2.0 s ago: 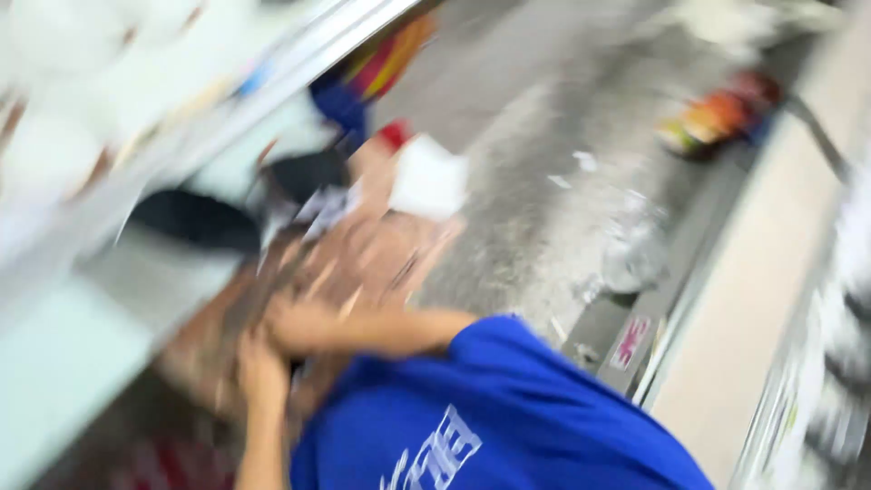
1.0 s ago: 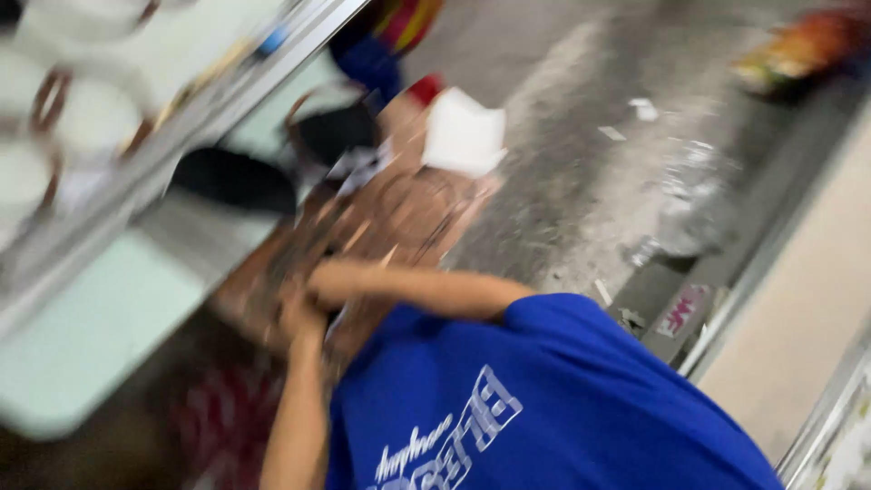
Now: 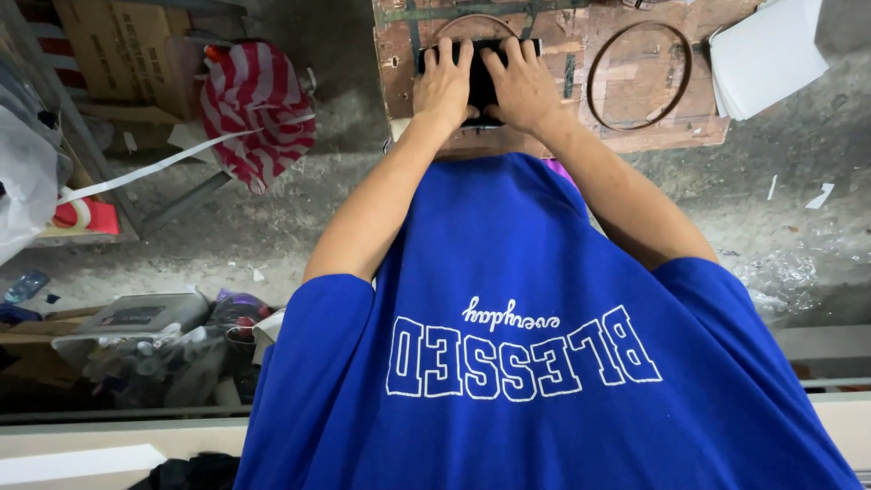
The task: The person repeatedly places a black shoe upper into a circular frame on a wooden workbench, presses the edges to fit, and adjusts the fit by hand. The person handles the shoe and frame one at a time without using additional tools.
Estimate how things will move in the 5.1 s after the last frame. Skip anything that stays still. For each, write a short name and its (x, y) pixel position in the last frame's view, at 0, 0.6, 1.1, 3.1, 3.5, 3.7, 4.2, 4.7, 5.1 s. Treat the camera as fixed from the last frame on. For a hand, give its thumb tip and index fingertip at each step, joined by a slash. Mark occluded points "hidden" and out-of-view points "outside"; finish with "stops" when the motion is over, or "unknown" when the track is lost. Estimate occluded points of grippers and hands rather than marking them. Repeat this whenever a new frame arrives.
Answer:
left hand: (473, 112)/(467, 44) (466, 108)/(450, 50) (462, 75)/(462, 40) (460, 43)/(452, 44) (458, 68)/(464, 44) (449, 77)/(467, 33) (467, 111)/(464, 49) (467, 119)/(464, 48) (458, 112)/(465, 45)
right hand: (487, 109)/(487, 53) (498, 91)/(497, 61) (492, 58)/(495, 41) unknown

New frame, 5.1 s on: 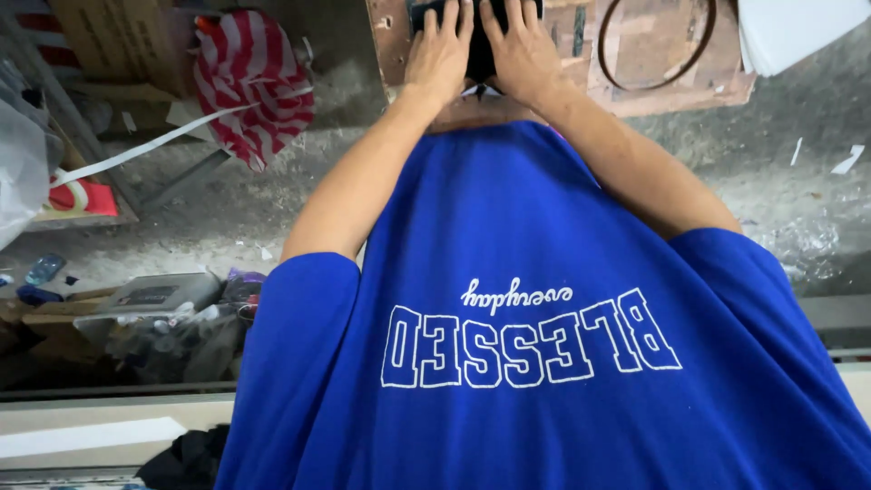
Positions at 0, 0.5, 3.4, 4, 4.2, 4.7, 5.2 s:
black fabric shoe upper: (478, 41) (485, 48) hidden (461, 50) (460, 53) (462, 39) (460, 57)
thin brown circular hoop: (657, 33) (657, 33) hidden (461, 47) (459, 50) (462, 36) (460, 53)
right hand: (486, 74)/(486, 2) (532, 49)/(554, 0) unknown

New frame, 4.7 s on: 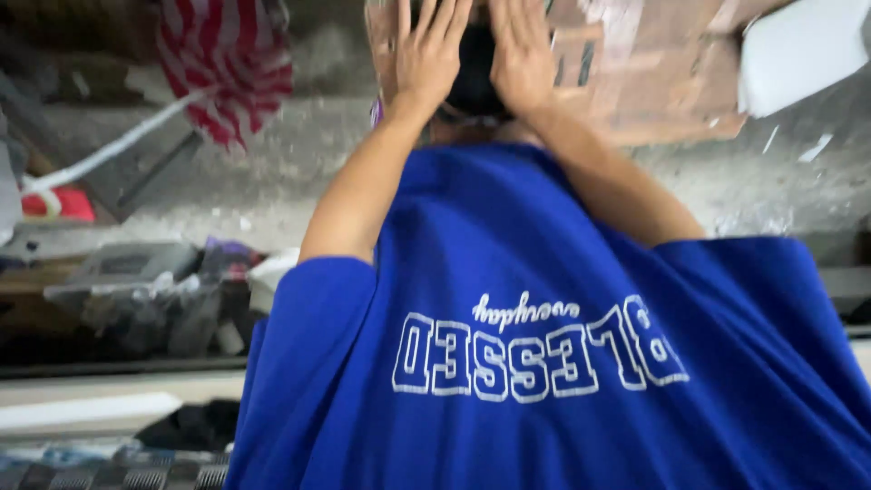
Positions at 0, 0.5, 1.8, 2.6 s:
black fabric shoe upper: (474, 65) (470, 81) (476, 75) (475, 88)
thin brown circular hoop: (474, 60) (470, 76) (478, 66) (475, 83)
left hand: (445, 32)/outside (445, 36)/(462, 3) (437, 22)/(426, 28) (424, 65)/(417, 32)
right hand: (502, 42)/(488, 1) (498, 42)/(486, 3) (524, 34)/(539, 23) (529, 55)/(529, 52)

